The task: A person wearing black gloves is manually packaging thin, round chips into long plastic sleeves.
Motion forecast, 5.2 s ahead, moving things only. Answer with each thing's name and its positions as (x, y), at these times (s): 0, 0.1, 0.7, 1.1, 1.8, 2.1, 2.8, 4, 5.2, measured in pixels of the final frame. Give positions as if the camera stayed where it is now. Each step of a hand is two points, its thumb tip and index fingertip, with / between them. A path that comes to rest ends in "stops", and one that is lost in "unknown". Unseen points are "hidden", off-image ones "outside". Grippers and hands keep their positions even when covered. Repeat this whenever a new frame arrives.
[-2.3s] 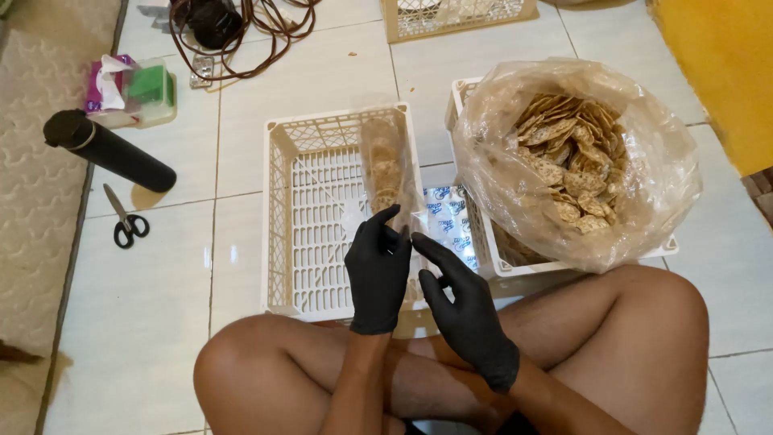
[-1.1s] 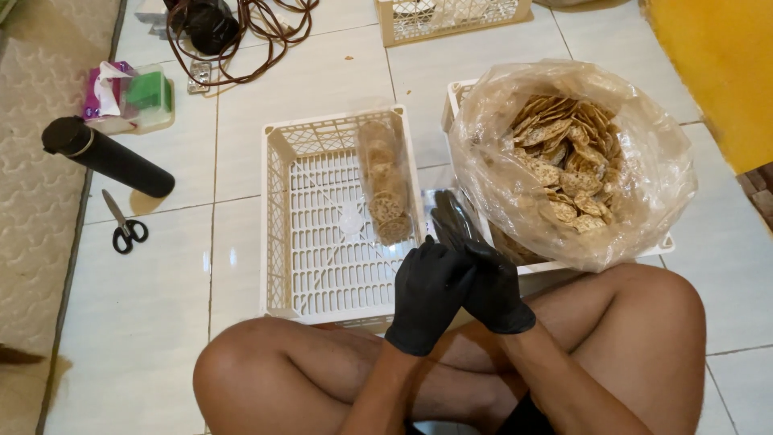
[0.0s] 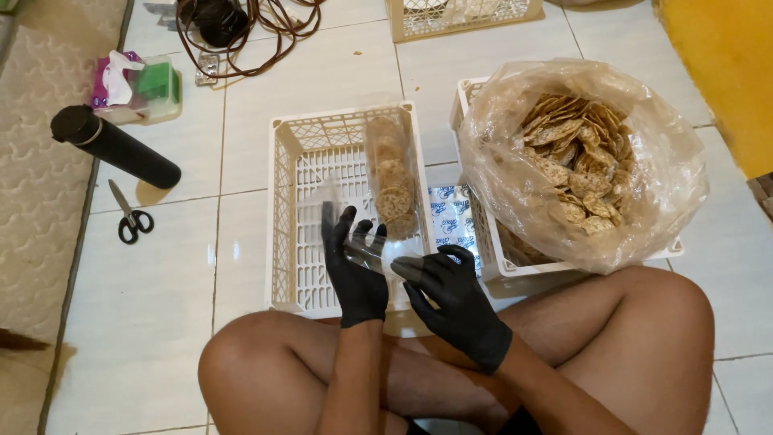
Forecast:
clear plastic sleeve: (362, 244) (367, 244) (371, 247) (386, 245) (422, 246) (433, 245) (432, 243) (392, 238) (393, 239)
left hand: (345, 221)/(332, 205) (348, 223)/(351, 216) (356, 219)/(345, 203) (379, 220)/(368, 203) (444, 239)/(428, 225) (459, 239)/(424, 220) (427, 223)/(438, 217) (385, 218)/(394, 215) (383, 218)/(404, 212)
right hand: (400, 282)/(396, 267) (403, 279)/(401, 267) (421, 275)/(409, 259) (403, 292)/(387, 252) (402, 300)/(404, 252) (410, 305)/(416, 249) (403, 305)/(404, 256) (396, 308)/(387, 243) (416, 281)/(416, 276)

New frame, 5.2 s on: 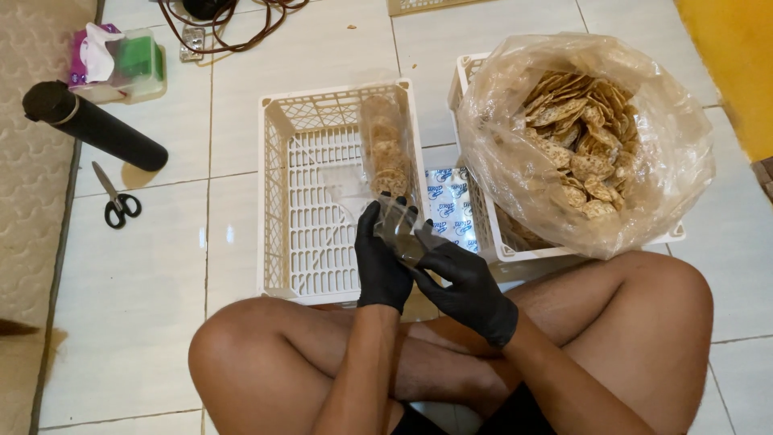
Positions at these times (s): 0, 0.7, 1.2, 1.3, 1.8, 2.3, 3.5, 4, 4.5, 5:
clear plastic sleeve: (389, 225) (383, 220) (363, 217) (354, 218) (380, 215) (367, 217) (358, 221) (329, 218) (326, 216) (354, 218)
thin round chip: hidden hidden hidden hidden hidden (564, 139) (476, 87) (381, 232) (391, 245) (405, 245)
left hand: (379, 203)/(401, 196) (371, 199)/(386, 204) (341, 205)/(355, 205) (329, 203)/(343, 201) (349, 199)/(372, 197) (333, 196)/(359, 194) (334, 204)/(345, 206) (297, 199)/(324, 202) (294, 200)/(319, 204) (329, 202)/(342, 207)
right hand: (413, 269)/(413, 264) (424, 259)/(409, 249) (471, 226)/(456, 216) (484, 217)/(470, 201) (560, 157)/(560, 151) (555, 151)/(561, 148) (502, 94)/(535, 39) (396, 232)/(383, 217) (402, 254)/(391, 238) (416, 260)/(415, 236)

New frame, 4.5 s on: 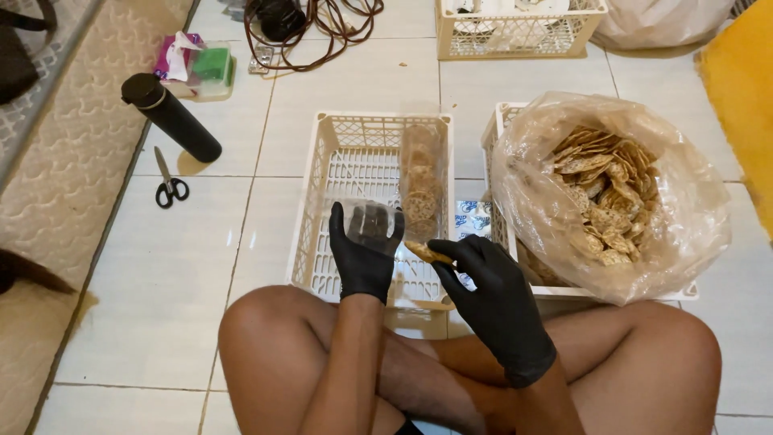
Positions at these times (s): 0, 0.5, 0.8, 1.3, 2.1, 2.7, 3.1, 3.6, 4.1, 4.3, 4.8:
clear plastic sleeve: (366, 222) (390, 229) (409, 236) (431, 248) (455, 259) (454, 259) (445, 259) (447, 269) (427, 264) (423, 257) (429, 254)
thin round chip: (428, 253) (440, 255) (455, 269) (474, 279) (451, 240) (456, 245) (432, 240) (437, 257) (419, 248) (409, 238) (413, 238)
left hand: (341, 204)/(361, 211) (371, 211)/(381, 217) (391, 219)/(406, 219) (417, 221)/(431, 223) (429, 227)/(449, 229) (405, 228)/(437, 210) (396, 227)/(430, 195) (393, 235)/(422, 219) (379, 222)/(415, 211) (380, 211)/(404, 202) (390, 221)/(395, 211)
right hand: (436, 262)/(429, 246) (448, 270)/(450, 248) (469, 290)/(470, 264) (487, 298)/(495, 277) (466, 292)/(462, 263) (457, 299)/(449, 269) (460, 300)/(450, 269) (452, 307)/(441, 277) (586, 249)/(564, 243) (622, 164)/(620, 159) (615, 200)/(626, 189)

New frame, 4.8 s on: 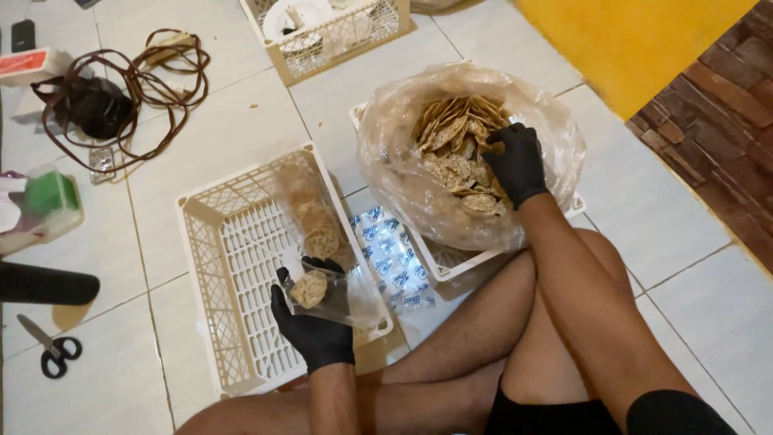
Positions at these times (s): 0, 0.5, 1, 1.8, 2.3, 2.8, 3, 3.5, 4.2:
clear plastic sleeve: (333, 296) (321, 295) (316, 289) (324, 284) (331, 286) (350, 287) (348, 289) (348, 294) (320, 285)
thin round chip: (309, 289) (293, 293) (291, 290) (298, 287) (312, 282) (321, 280) (328, 281) (331, 284) (308, 283)
thin round chip: hidden (466, 141) (361, 296) (349, 281) (338, 284) (339, 285) (337, 286) (339, 285) (312, 280)
left hand: (276, 286)/(279, 272) (264, 290)/(272, 284) (256, 295)/(270, 280) (256, 291)/(281, 269) (270, 285)/(296, 261) (287, 277)/(309, 259) (302, 270)/(318, 260) (301, 274)/(321, 259) (254, 287)/(298, 254)
right hand: (485, 153)/(488, 140) (481, 138)/(483, 137) (378, 294)/(376, 281) (373, 275)/(363, 280) (358, 285)/(356, 283) (345, 284)/(349, 288) (349, 287)/(346, 292) (344, 288)/(351, 290) (351, 279)/(329, 266)

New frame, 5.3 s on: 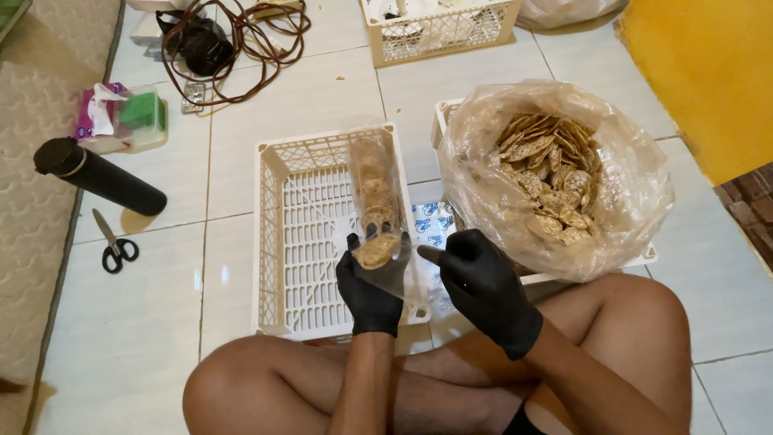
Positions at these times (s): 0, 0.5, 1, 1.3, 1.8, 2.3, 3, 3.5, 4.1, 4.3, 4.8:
clear plastic sleeve: (393, 265) (398, 263) (388, 270) (393, 263) (402, 270) (403, 269) (397, 271) (392, 276) (388, 275) (381, 267) (367, 266)
thin round chip: (376, 251) (384, 243) (355, 257) (363, 256) (373, 260) (370, 257) (372, 258) (370, 260) (367, 260) (357, 257) (328, 257)
thin round chip: (379, 250) (386, 244) (356, 258) (365, 256) (375, 261) (373, 258) (374, 260) (372, 260) (369, 260) (359, 257) (331, 257)
thin round chip: hidden hidden hidden hidden hidden hidden hidden hidden (531, 180) (524, 184) (440, 282)
left hand: (348, 248)/(359, 235) (336, 257)/(373, 228) (326, 242)/(350, 216) (326, 235)/(358, 216) (329, 244)/(363, 227) (345, 240)/(360, 231) (342, 237)/(365, 228) (339, 237)/(368, 225) (334, 239)/(366, 230) (325, 244)/(349, 231) (293, 248)/(315, 230)
right hand: (437, 258)/(431, 255) (429, 274)/(415, 267) (429, 272)/(432, 278) (435, 271)/(442, 282) (442, 265)/(439, 275) (442, 282)/(430, 281) (540, 201)/(538, 189) (531, 178)/(533, 170) (547, 174)/(549, 165) (543, 178)/(552, 167) (438, 262)/(438, 248)

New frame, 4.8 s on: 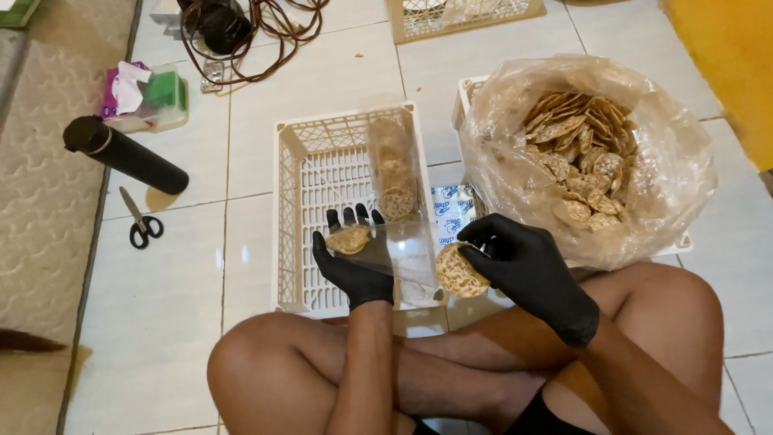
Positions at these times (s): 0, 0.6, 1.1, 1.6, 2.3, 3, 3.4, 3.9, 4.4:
clear plastic sleeve: (386, 250) (386, 249) (398, 247) (399, 251) (402, 250) (405, 247) (422, 254) (419, 254) (428, 251)
thin round chip: (348, 240) (353, 243) (369, 243) (372, 246) (373, 248) (377, 247) (397, 248) (394, 251) (411, 250)
thin round chip: (350, 240) (355, 243) (371, 243) (374, 245) (376, 248) (380, 247) (399, 248) (397, 250) (414, 250)
thin round chip: (463, 269) (432, 255) (426, 251) (420, 255) (427, 253) (426, 249) (415, 255) (405, 254) (418, 252)
left hand: (313, 230)/(335, 213) (318, 231)/(334, 215) (337, 234)/(350, 220) (337, 231)/(357, 218) (340, 235)/(356, 222) (351, 233)/(362, 224) (371, 230)/(386, 223) (366, 225)/(379, 220) (382, 230)/(400, 223)
right hand: (461, 249)/(462, 234) (450, 248)/(450, 233) (443, 237)/(449, 231) (428, 254)/(425, 241) (434, 247)/(434, 241) (436, 245)/(439, 239) (434, 257)/(430, 252) (432, 263)/(433, 246) (443, 249)/(444, 244)

